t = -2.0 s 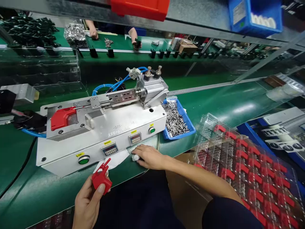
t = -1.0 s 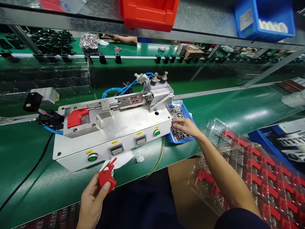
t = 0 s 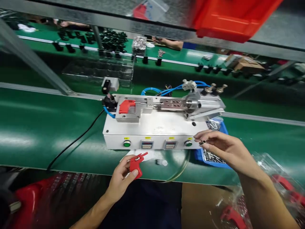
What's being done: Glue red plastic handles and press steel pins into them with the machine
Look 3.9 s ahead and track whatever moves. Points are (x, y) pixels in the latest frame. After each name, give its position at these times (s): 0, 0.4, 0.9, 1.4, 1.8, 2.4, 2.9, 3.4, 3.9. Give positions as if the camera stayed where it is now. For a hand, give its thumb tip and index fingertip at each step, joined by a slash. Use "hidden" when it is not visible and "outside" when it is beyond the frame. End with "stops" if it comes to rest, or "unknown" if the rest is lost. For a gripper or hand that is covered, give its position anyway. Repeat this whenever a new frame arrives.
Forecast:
red plastic handle: (126, 106) (126, 106) (126, 106) (126, 106) (127, 104) (160, 122) (165, 127) (159, 124) (159, 124)
red plastic handle: (136, 165) (132, 165) (130, 164) (127, 165) (129, 165) (121, 123) (132, 102) (125, 103) (125, 107)
small steel pin: (200, 141) (139, 112) (138, 100) (138, 100) hidden hidden hidden (171, 124) (171, 124)
left hand: (137, 168)/(135, 157) (133, 166)/(134, 161) (130, 165)/(132, 158) (128, 165)/(130, 159) (130, 165)/(130, 155) (118, 126)/(121, 113) (123, 103)/(125, 105) (119, 122)/(123, 113) (125, 140)/(128, 140)
right hand: (200, 142)/(199, 141) (144, 111)/(139, 111) (141, 100)/(139, 102) (139, 102)/(137, 100) (130, 101)/(129, 103) (165, 119)/(164, 119) (171, 124)/(168, 124) (179, 132)/(176, 127) (187, 141)/(188, 140)

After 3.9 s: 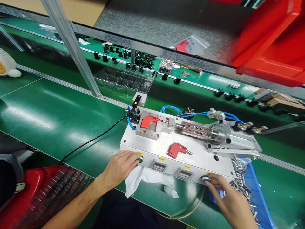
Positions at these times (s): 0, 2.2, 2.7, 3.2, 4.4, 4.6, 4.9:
red plastic handle: hidden outside outside outside (150, 189) (148, 187) (147, 187)
white glue bottle with blue label: (171, 191) (171, 191) (171, 191) (171, 191) (176, 217) (174, 211) (173, 217)
right hand: (205, 178)/(206, 176) outside outside outside (174, 220)/(170, 217) (172, 217)/(172, 217) (168, 213)/(172, 219)

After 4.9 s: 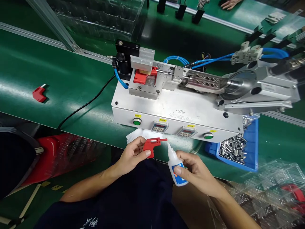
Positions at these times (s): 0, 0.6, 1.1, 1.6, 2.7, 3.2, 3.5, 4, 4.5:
red plastic handle: (151, 146) (149, 147) (149, 147) (149, 147) (146, 150) (144, 150) (146, 150) (143, 149) (147, 149)
white glue bottle with blue label: (177, 169) (174, 168) (175, 169) (171, 169) (173, 153) stops
small steel pin: hidden hidden hidden hidden hidden hidden hidden (239, 145) (253, 151)
left hand: (152, 149)/(149, 148) (151, 151)/(145, 151) (151, 152)/(146, 151) (150, 152)/(146, 151) (149, 153)/(145, 148) (147, 153)/(143, 148) (149, 153)/(145, 150) (146, 152)/(143, 147) (149, 153)/(146, 149)
right hand: (172, 167)/(175, 170) (168, 165)/(171, 168) (169, 165)/(171, 169) (166, 166)/(170, 170) (235, 152)/(226, 148) (227, 146)/(221, 145) (227, 153)/(221, 149) (239, 146)/(235, 144) (260, 154)/(247, 149)

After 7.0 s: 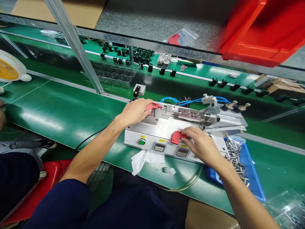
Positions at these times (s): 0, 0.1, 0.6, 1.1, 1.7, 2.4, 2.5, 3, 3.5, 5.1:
red plastic handle: (177, 137) (176, 136) (175, 136) (175, 135) (175, 135) (175, 135) (175, 135) (175, 141) (85, 122) hidden
small steel pin: hidden hidden hidden (186, 137) (186, 137) (186, 137) (186, 137) (180, 142) (94, 119) hidden
left hand: (148, 109)/(152, 105) (148, 109)/(150, 106) (150, 108)/(150, 110) (145, 118)/(148, 113) (142, 141)/(143, 141) (151, 146)/(152, 147) (155, 148)/(155, 148) (168, 143)/(176, 143) (85, 122)/(87, 119) unknown
right hand: (183, 135)/(179, 134) (182, 135)/(179, 134) (182, 135)/(177, 134) (198, 145)/(195, 141) (203, 155)/(202, 154) (200, 158)/(202, 156) (200, 158)/(202, 155) (199, 158)/(202, 156) (197, 149)/(204, 156) outside

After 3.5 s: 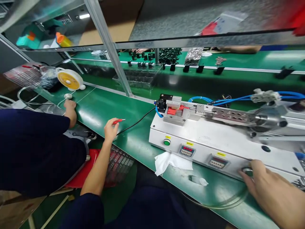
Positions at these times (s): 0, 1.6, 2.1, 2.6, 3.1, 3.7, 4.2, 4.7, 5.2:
red plastic handle: (116, 122) hidden hidden hidden (129, 122) hidden hidden hidden hidden
red plastic handle: hidden hidden hidden outside (186, 191) (176, 167) stops
white glue bottle with blue label: (198, 181) (198, 181) (198, 181) (198, 181) (198, 181) (202, 189) (199, 189) (200, 191) (200, 192)

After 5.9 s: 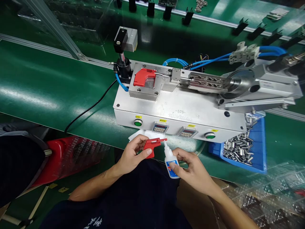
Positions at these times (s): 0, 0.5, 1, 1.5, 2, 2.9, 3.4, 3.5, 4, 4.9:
red plastic handle: (142, 76) (142, 76) (142, 76) (142, 76) (142, 76) (142, 76) (142, 76) (144, 74) (150, 37) (189, 115)
red plastic handle: (151, 147) (148, 149) (145, 153) (145, 153) (145, 151) (142, 147) (142, 147) (142, 147) (142, 146) (154, 73)
white glue bottle with blue label: (172, 163) (169, 155) (172, 152) stops
small steel pin: hidden hidden hidden hidden (272, 149) (163, 70) (161, 71) hidden hidden hidden
left hand: (152, 148)/(150, 144) (148, 149)/(145, 145) (149, 152)/(145, 148) (148, 153)/(145, 150) (147, 150)/(145, 149) (141, 148)/(144, 144) (141, 148)/(144, 143) (141, 148)/(144, 143) (141, 148)/(144, 144) (147, 71)/(145, 69)
right hand: (168, 160)/(172, 164) (169, 158)/(166, 154) (187, 163)/(182, 154) (234, 147)/(231, 144) (273, 149)/(259, 146) (167, 67)/(164, 73) (166, 73)/(162, 75) (161, 71)/(158, 73) (162, 47)/(157, 51) (201, 118)/(195, 114)

